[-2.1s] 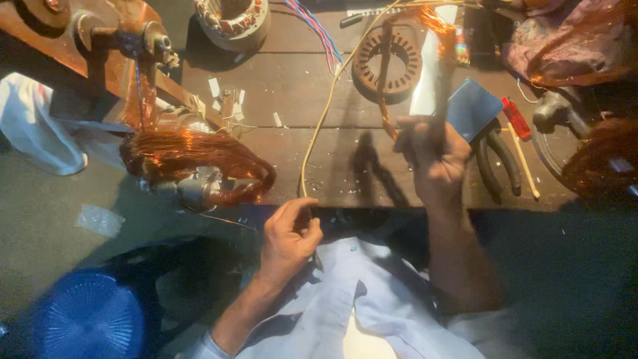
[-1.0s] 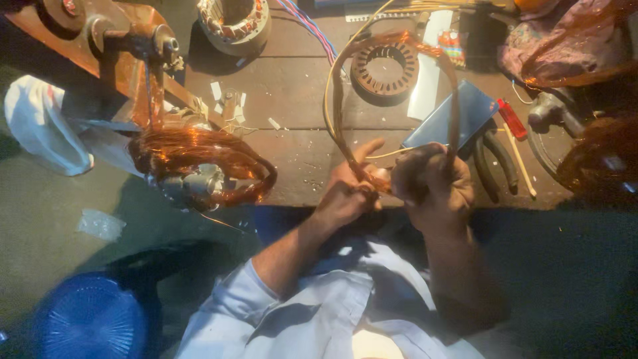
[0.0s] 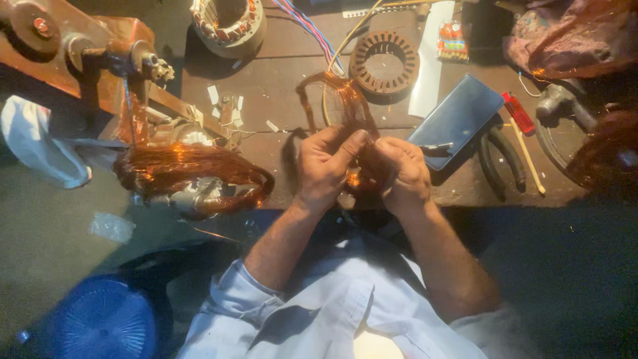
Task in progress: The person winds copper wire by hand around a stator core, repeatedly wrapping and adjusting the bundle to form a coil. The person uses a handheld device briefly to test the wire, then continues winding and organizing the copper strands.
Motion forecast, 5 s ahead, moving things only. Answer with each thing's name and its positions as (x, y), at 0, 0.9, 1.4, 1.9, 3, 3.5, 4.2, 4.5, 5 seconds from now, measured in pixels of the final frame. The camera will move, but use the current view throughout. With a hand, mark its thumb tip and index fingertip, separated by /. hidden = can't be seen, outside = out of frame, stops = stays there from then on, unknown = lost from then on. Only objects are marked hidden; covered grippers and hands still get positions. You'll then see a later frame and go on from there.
copper wire coil: (346, 130) (361, 131) (333, 133) (336, 135) (326, 130) (329, 124) (327, 121) (330, 125) (333, 124)
beige charging cable: (324, 90) (331, 96) (318, 103) (317, 109) (305, 105) stops
phone in blue flip case: (456, 122) (456, 122) (446, 115) (443, 109) (438, 118) (436, 114) (442, 116) (436, 118) (435, 121)
left hand: (360, 136)/(368, 131) (421, 159)/(412, 142) (389, 163)/(386, 155) (382, 160)/(371, 165) (373, 145)/(367, 145) (377, 141)/(370, 140) (376, 138)/(367, 137) (378, 143)/(365, 143) (379, 147)/(367, 143)
right hand: (386, 141)/(375, 154) (449, 182)/(450, 124) (448, 168)/(437, 128) (436, 145)/(427, 114) (435, 115)/(432, 97) (467, 103)/(459, 84) (474, 97)/(467, 82) stops

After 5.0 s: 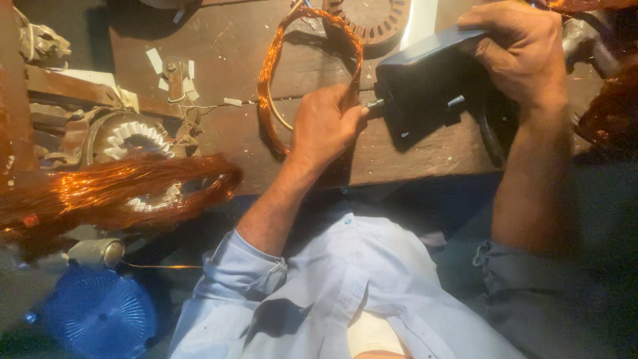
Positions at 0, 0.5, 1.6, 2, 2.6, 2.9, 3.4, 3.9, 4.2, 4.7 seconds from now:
copper wire coil: (310, 85) (313, 84) (284, 83) (283, 76) (327, 71) (333, 67) (328, 73) (321, 77) (316, 45) (374, 157)
beige charging cable: (271, 68) (271, 69) (257, 58) stops
phone in blue flip case: (431, 90) (430, 90) (425, 88) (422, 86) (425, 83) (429, 78) (429, 79) (429, 74) (429, 74) (439, 72)
left hand: (365, 108)/(351, 104) (368, 110)/(352, 105) (328, 96)/(311, 96) (326, 93)/(308, 97) (371, 99)/(367, 87) (382, 91)/(380, 72) (376, 93)/(376, 75) (367, 98)/(365, 90) (342, 99)/(339, 92) (369, 184)/(386, 203)
right hand: (472, 40)/(468, 24) (470, 42)/(464, 26) (478, 48)/(472, 33) (471, 52)/(466, 41) (472, 47)/(469, 38) (506, 48)/(500, 36) (484, 91)/(468, 75) (439, 106)/(462, 50) (385, 128)/(385, 49) (446, 101)/(438, 88)

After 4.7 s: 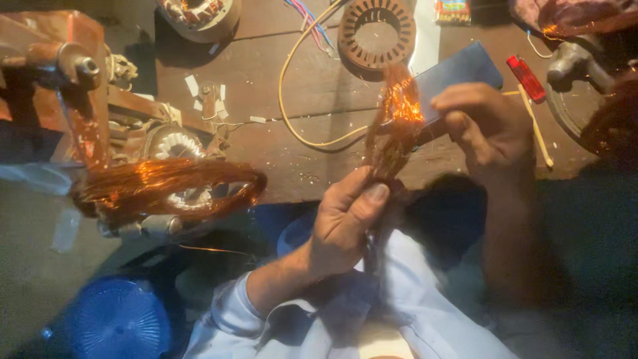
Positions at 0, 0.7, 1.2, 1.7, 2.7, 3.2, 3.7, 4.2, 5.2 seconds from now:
copper wire coil: (387, 165) (367, 147) (373, 132) (380, 138) (377, 128) (374, 126) (351, 137) (354, 131) (352, 126)
left hand: (383, 190)/(399, 208) (386, 163)/(394, 146) (372, 144)/(377, 131) (385, 174)/(385, 138) (375, 147)/(380, 147) (370, 154)/(373, 156) (355, 147)/(358, 132) (363, 143)/(360, 119) (361, 141)/(359, 118)
right hand: (452, 115)/(444, 105) (398, 127)/(382, 123) (427, 110)/(407, 112) (426, 110)/(416, 115) (259, 124)/(250, 118) (247, 155)/(226, 120) (456, 95)/(447, 95) (388, 115)/(376, 113) (383, 124)/(375, 125)

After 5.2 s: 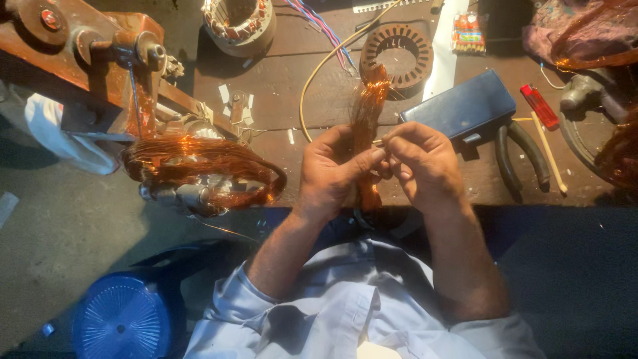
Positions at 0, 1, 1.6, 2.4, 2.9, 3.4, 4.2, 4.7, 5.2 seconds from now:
copper wire coil: (368, 140) (372, 137) (365, 140) (368, 142) (377, 145) (386, 147) (377, 145) stops
left hand: (376, 153)/(375, 132) (376, 147)/(376, 129) (371, 144)/(372, 134) (369, 153)/(375, 136) (365, 156)/(371, 147) (370, 160)/(374, 149) (357, 150)/(360, 142) (361, 148)/(363, 142) (355, 142)/(359, 135)
right hand: (397, 140)/(390, 140) (398, 162)/(394, 150) (415, 149)/(407, 143) (409, 149)/(404, 140) (421, 138)/(413, 137) (409, 145)/(403, 143) (413, 142)/(407, 143) (408, 151)/(402, 148) (409, 150)/(410, 148)

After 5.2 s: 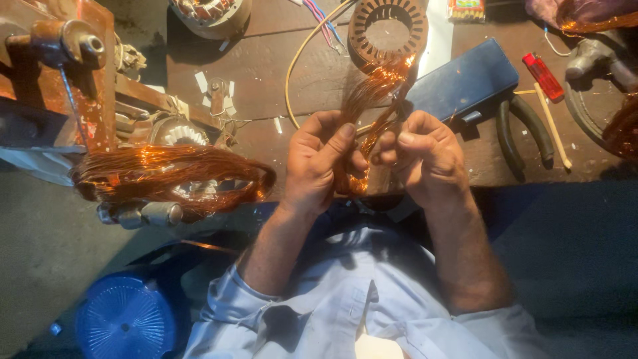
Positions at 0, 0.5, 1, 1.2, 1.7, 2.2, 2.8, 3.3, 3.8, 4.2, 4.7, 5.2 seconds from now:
left hand: (347, 128)/(351, 119) (349, 124)/(350, 115) (352, 124)/(356, 117) (360, 127)/(362, 118) (360, 129)/(362, 119) (359, 133)/(360, 120) (352, 128)/(354, 119) (358, 133)/(359, 123) (365, 140)/(369, 132) (358, 135)/(364, 131) (345, 126)/(354, 127) (364, 144)/(363, 128)
right hand: (405, 133)/(406, 131) (395, 133)/(391, 129) (404, 130)/(390, 127) (396, 132)/(387, 133) (394, 133)/(390, 135) (392, 136)/(387, 136) (403, 145)/(389, 134) (417, 131)/(410, 129) (408, 119)/(396, 109) (403, 119)/(395, 121) (434, 107)/(426, 113) (406, 120)/(399, 119)

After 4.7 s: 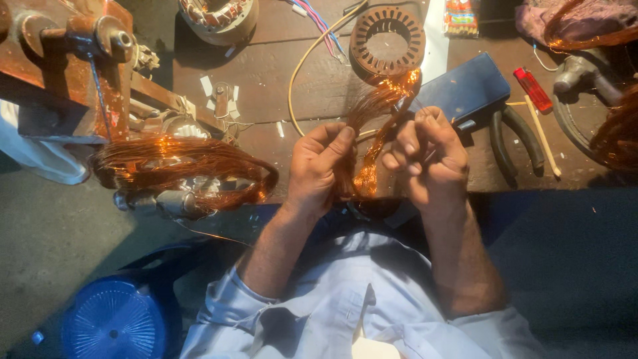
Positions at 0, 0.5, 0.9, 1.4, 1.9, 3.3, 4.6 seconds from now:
left hand: (345, 131)/(354, 133) (364, 149)/(363, 134) (349, 135)/(352, 133) (348, 132)/(350, 132) (348, 135)/(352, 134) (342, 131)/(344, 128) (347, 124)/(349, 123)
right hand: (432, 115)/(424, 121) (404, 127)/(397, 126) (406, 130)/(398, 134) (419, 135)/(412, 140) (420, 133)/(412, 138) (410, 135)/(402, 142) (393, 147)/(378, 147)

